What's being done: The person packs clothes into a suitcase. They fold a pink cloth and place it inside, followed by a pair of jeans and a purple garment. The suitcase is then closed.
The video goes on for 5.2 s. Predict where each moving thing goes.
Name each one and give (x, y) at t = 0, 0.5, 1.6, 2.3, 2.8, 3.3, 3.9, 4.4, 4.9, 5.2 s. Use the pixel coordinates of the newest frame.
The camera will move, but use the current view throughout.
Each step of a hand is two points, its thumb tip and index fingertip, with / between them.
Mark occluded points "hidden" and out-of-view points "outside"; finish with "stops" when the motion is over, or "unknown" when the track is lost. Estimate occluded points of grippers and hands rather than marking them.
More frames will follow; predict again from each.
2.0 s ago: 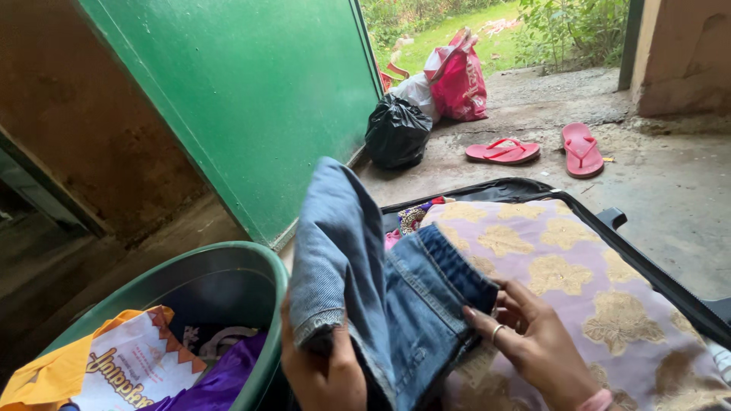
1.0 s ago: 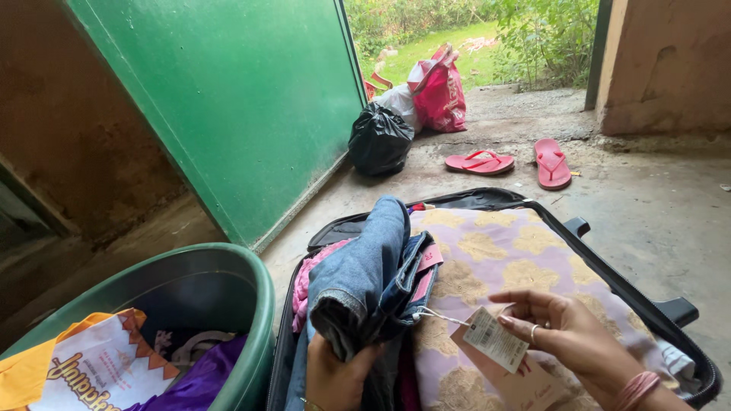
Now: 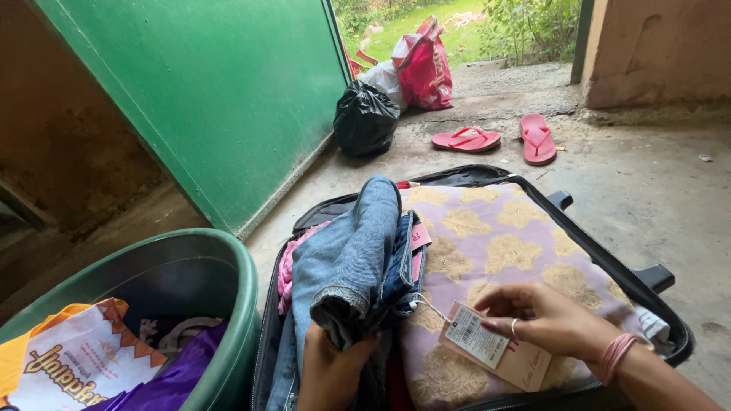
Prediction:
folded blue jeans: (352, 272) (352, 272) (354, 270) (352, 272) (355, 276) (365, 285) (319, 302) (349, 307) (350, 311) (358, 317)
left hand: (376, 338)/(367, 311) (378, 342)/(371, 316) (382, 341)/(374, 321) (381, 341)/(373, 324) (384, 342)/(376, 320) (400, 348)/(382, 281) (325, 371)/(334, 312) outside/(373, 318) outside/(299, 353) (320, 409)/(322, 376)
right hand: (483, 325)/(474, 310) (489, 343)/(475, 327) (508, 297)/(496, 286) (504, 303)/(494, 292) (495, 302)/(490, 289) (506, 294)/(499, 271) (457, 295)/(455, 277) (400, 325)/(422, 294) (398, 310)/(423, 267) (405, 346)/(444, 273)

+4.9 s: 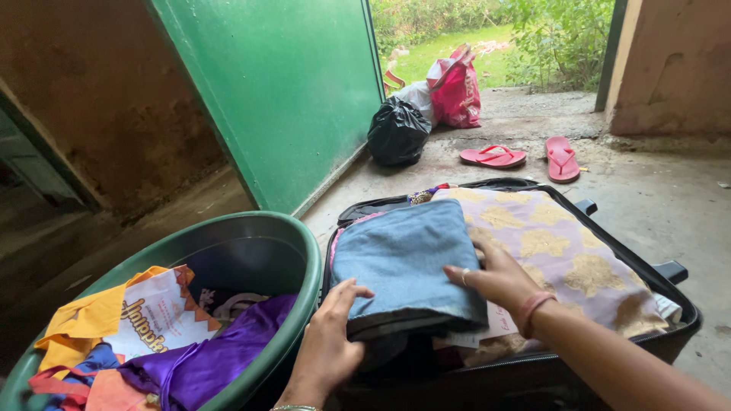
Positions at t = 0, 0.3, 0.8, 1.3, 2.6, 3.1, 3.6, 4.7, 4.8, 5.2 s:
folded blue jeans: (407, 268) (411, 276) (411, 279) (408, 282) (408, 274) (410, 282) (406, 286) (413, 293) stops
left hand: (351, 345)/(367, 295) (382, 340)/(380, 319) (367, 361)/(371, 321) (340, 356)/(362, 328) (399, 370)/(373, 280) (383, 362)/(378, 295) (391, 240)/(369, 233) (407, 339)/(375, 269) (408, 339)/(375, 268) (388, 366)/(374, 272)
right hand: (446, 271)/(465, 242) (449, 302)/(482, 248) (459, 358)/(454, 257) (466, 360)/(450, 260) (441, 355)/(423, 256) (428, 306)/(432, 257) (398, 243)/(418, 220) (405, 244)/(422, 217) (405, 250)/(421, 216) (416, 293)/(430, 238)

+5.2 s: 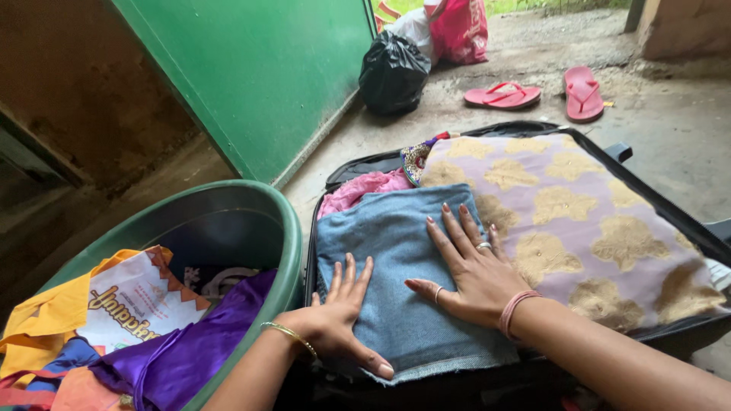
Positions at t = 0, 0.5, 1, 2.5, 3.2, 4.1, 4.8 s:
folded blue jeans: (409, 281) (405, 275) (401, 276) (399, 268) (403, 272) stops
left hand: (383, 378)/(365, 258) (388, 374)/(367, 258) (343, 378)/(352, 283) (322, 353)/(314, 346) (307, 367)/(323, 360) (316, 358)/(322, 352) (354, 346)/(350, 336)
right hand: (414, 287)/(430, 216) (424, 275)/(430, 218) (430, 272)/(431, 218) (438, 264)/(436, 218) stops

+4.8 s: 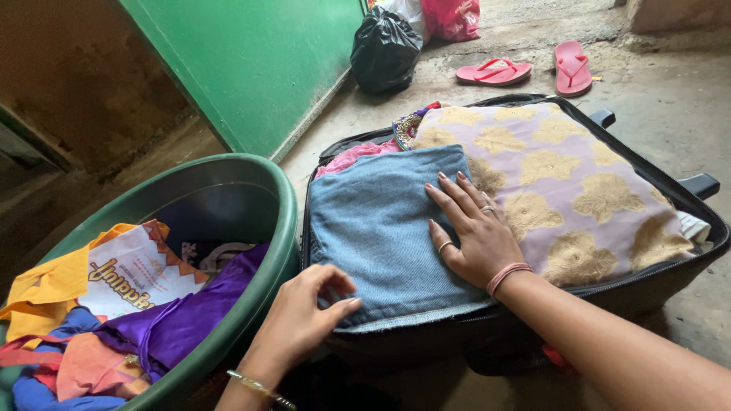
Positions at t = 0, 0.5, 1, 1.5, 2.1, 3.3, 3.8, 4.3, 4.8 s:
left hand: (350, 306)/(347, 298) (385, 323)/(386, 306) (460, 318)/(449, 265) (429, 319)/(443, 273) (423, 323)/(451, 310) (377, 324)/(385, 307) (391, 331)/(386, 306) (377, 315)/(337, 247) (377, 310)/(338, 249)
right hand: (432, 229)/(429, 185) (431, 231)/(428, 186) (434, 221)/(447, 172) (457, 210)/(467, 181) (458, 218)/(467, 180) (456, 218)/(459, 176) (457, 219)/(461, 177) (449, 204)/(460, 175) (388, 181)/(406, 155)

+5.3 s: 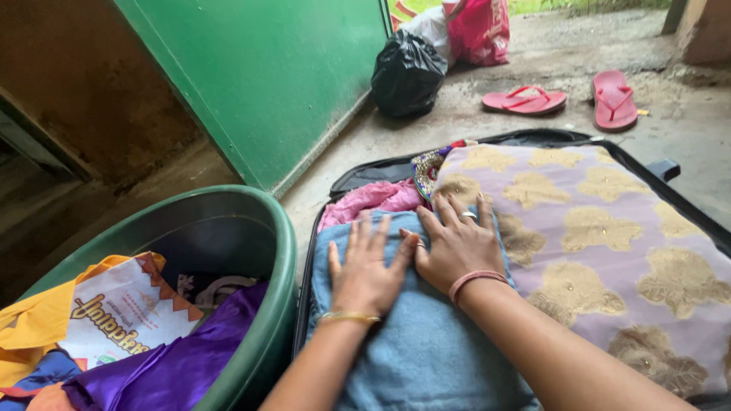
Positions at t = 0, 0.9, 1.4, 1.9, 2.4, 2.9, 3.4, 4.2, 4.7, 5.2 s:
folded blue jeans: (411, 320) (418, 314) (417, 325) (417, 337) (411, 348) (404, 344) (404, 347) (413, 352) (411, 340) (399, 337)
left hand: (410, 242)/(389, 213) (365, 240)/(341, 246) (376, 251)/(331, 232) (403, 382)/(345, 282) outside/(352, 292) outside/(358, 293) outside/(350, 294) outside/(361, 312) (427, 382)/(380, 290) outside/(428, 307)
right hand: (411, 237)/(423, 205) (406, 237)/(448, 197) (407, 234)/(446, 196) (406, 243)/(431, 189) (398, 309)/(423, 239) (415, 310)/(425, 256) (431, 302)/(449, 243) (434, 261)/(478, 225) (427, 262)/(472, 218) (433, 267)/(468, 220)

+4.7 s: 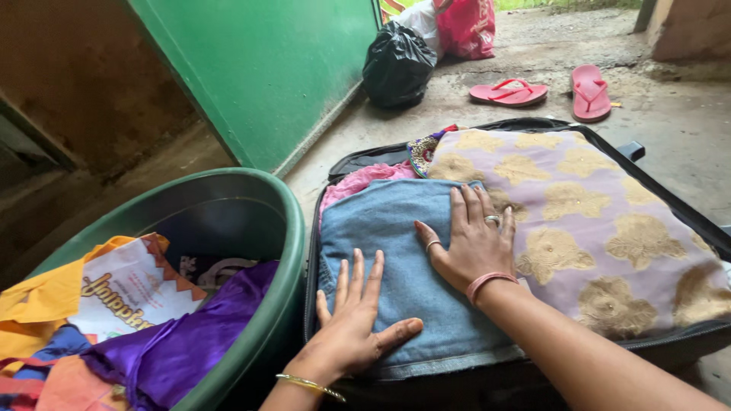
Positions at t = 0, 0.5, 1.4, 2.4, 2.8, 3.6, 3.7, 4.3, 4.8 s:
folded blue jeans: (411, 279) (394, 283) (393, 239) (409, 267) (369, 282) stops
purple satin garment: (188, 339) (188, 339) (188, 339) (188, 339) (188, 339) (229, 326) (231, 325) (181, 270) (320, 70)
left hand: (420, 329)/(375, 253) (439, 376)/(420, 266) (376, 190)/(364, 180) (361, 226)/(344, 208) (241, 260)/(210, 250) (218, 352)/(175, 344) (225, 349)/(196, 346) (153, 235)/(152, 233) outside
right hand: (418, 226)/(459, 186) (424, 231)/(455, 188) (402, 198)/(412, 191) (421, 195)/(429, 193) (409, 205)/(419, 186) (281, 258)/(289, 219) (280, 256)/(288, 218) (289, 207)/(314, 179) (423, 33)/(359, 103)

